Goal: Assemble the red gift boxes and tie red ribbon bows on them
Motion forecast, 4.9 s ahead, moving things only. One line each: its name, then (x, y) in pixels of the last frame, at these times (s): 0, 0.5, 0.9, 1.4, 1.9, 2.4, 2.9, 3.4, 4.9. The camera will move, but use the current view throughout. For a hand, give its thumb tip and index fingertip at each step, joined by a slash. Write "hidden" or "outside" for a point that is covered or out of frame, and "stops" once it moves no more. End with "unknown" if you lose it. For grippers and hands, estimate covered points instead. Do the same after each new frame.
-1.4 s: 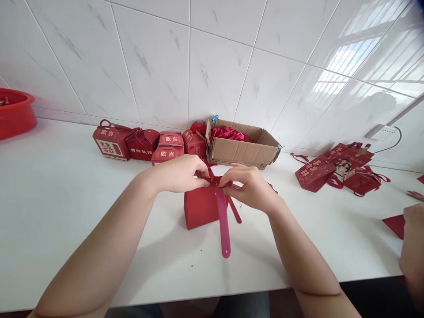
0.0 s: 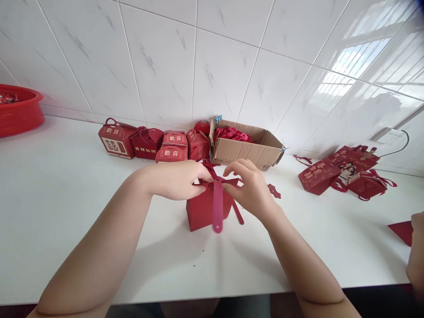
plain red gift box with strap handle: (208, 207) (208, 200) (212, 193) (215, 183) (206, 190) (201, 196) (217, 180) (223, 170) (228, 184)
left hand: (208, 191)/(207, 198) (222, 155)/(205, 167) (215, 142)/(212, 138) (218, 154)/(216, 156) (226, 163)/(233, 164) (225, 165)/(236, 170) (223, 173)/(240, 168) (222, 176)/(237, 178) (228, 169)/(233, 174)
right hand: (224, 182)/(222, 180) (216, 181)/(217, 189) (218, 178)/(220, 186) (224, 175)/(222, 181) (225, 180)/(223, 183) (224, 180)/(223, 183) (236, 169)/(234, 176) (240, 174)/(237, 177) (237, 172)/(241, 177)

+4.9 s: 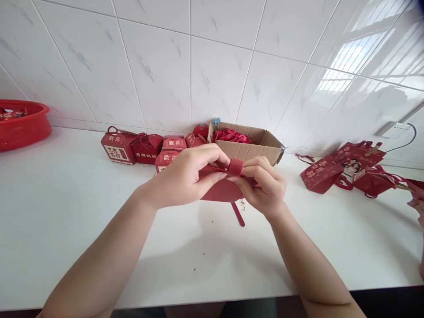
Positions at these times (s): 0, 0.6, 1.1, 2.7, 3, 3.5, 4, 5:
plain red gift box with strap handle: (223, 187) (219, 190) (221, 189) (303, 174) stops
printed red gift box with rounded flaps: (168, 162) (168, 162) (168, 162) (168, 162) (168, 162) (168, 162) (168, 162) (187, 183)
left hand: (223, 171)/(228, 177) (222, 164)/(222, 166) (224, 161)/(222, 161) (201, 131)/(184, 116) (192, 125)/(168, 110) (180, 124)/(162, 108) (146, 124)/(129, 113) unknown
right hand: (232, 174)/(236, 180) (232, 165)/(237, 174) (230, 163)/(235, 156) (287, 156)/(283, 158) (221, 207)/(212, 191) outside outside (239, 220)/(239, 215)

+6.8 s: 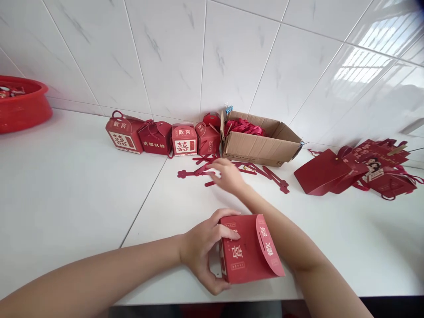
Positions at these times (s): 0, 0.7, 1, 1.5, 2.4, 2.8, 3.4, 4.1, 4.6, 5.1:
bunch of dark red strips: (232, 170) (237, 169) (241, 172) (245, 171) (244, 170) (244, 170) (244, 170) (238, 168) (236, 169) (240, 169)
right hand: (210, 172)/(206, 168) (217, 187)/(213, 177) (240, 201)/(234, 193) (263, 189)/(261, 192) (289, 185)/(285, 182) (298, 183)/(293, 186) (299, 193)/(293, 193) (263, 169)/(257, 168) (251, 171)/(247, 169) (237, 184)/(234, 188)

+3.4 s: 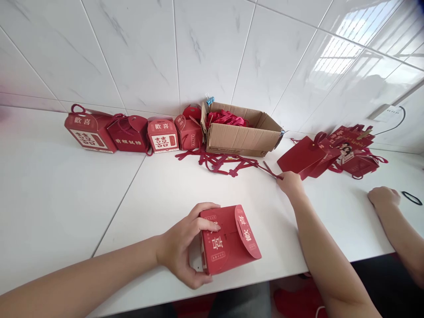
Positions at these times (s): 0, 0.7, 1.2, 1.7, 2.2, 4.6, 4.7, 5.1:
printed red gift box with rounded flaps: (229, 238) (229, 239) (229, 239) (229, 239) (229, 239) (205, 198) (203, 198) (200, 198)
red satin ribbon: hidden hidden hidden hidden hidden hidden (313, 244) (243, 235)
bunch of dark red strips: (223, 163) (219, 161) (217, 162) (220, 161) (208, 162) stops
left hand: (205, 278)/(221, 231) (204, 283)/(219, 231) (205, 280)/(221, 230) (205, 281)/(221, 229) (205, 282)/(221, 230) (190, 214)/(199, 185) (187, 214)/(197, 184) (183, 213)/(188, 177)
right hand: (281, 181)/(275, 182) (246, 161)/(240, 160) (234, 164)/(231, 162) (221, 178)/(219, 182) (215, 187)/(213, 181) unknown

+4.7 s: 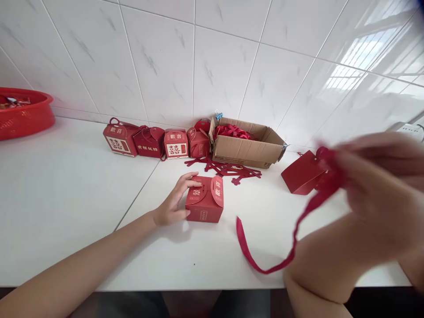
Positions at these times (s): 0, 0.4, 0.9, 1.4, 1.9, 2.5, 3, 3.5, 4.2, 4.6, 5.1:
printed red gift box with rounded flaps: (205, 199) (202, 198) (202, 197) (202, 198) (202, 198) (202, 198) (205, 199) (204, 203) (204, 208) stops
red satin ribbon: (293, 243) (235, 232) (233, 231) (233, 228) (232, 227) (231, 228) (232, 229) (231, 227) (232, 223) (232, 222) (259, 183)
left hand: (190, 212)/(201, 186) (186, 210)/(193, 179) (187, 210)/(193, 179) (188, 210)/(194, 179) (187, 210)/(193, 179) (187, 210)/(193, 179) (194, 202)/(194, 177) (194, 207)/(195, 180) (194, 212)/(197, 182) stops
right hand: (301, 157)/(298, 149) (227, 176)/(227, 174) (226, 172)/(225, 170) (226, 171)/(226, 168) (220, 173)/(219, 172) (218, 187)/(214, 181) (213, 185)/(206, 173) (213, 192)/(209, 186) (219, 197)/(212, 200) (223, 189)/(218, 187) (308, 148)/(291, 130)

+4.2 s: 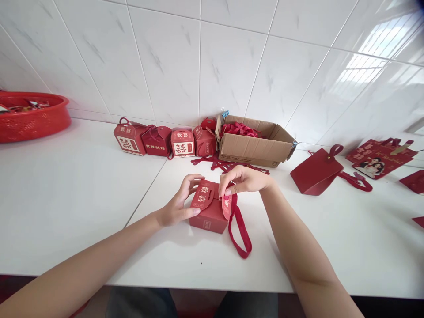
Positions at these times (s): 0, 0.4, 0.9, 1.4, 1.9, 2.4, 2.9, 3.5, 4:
printed red gift box with rounded flaps: (211, 207) (211, 206) (209, 209) (204, 213) (203, 214) (205, 215) (206, 212) (205, 194) (209, 196)
red satin ribbon: (240, 223) (240, 222) (270, 182) (225, 208) (225, 208) (225, 208) (204, 188) (201, 170) (197, 217)
left hand: (201, 210)/(204, 180) (200, 210)/(204, 180) (201, 212)/(207, 179) (191, 197)/(200, 178) (191, 197)/(199, 179) (196, 182)/(194, 193) (182, 99)/(180, 109) (158, 81)/(154, 95) (204, 201)/(193, 189)
right hand: (226, 196)/(219, 199) (230, 188)/(225, 186) (327, 144)/(306, 125) (206, 191)/(208, 185) (200, 191)/(208, 183) (196, 191)/(206, 183) (229, 217)/(201, 176) (209, 178)/(223, 188) (215, 157)/(215, 174)

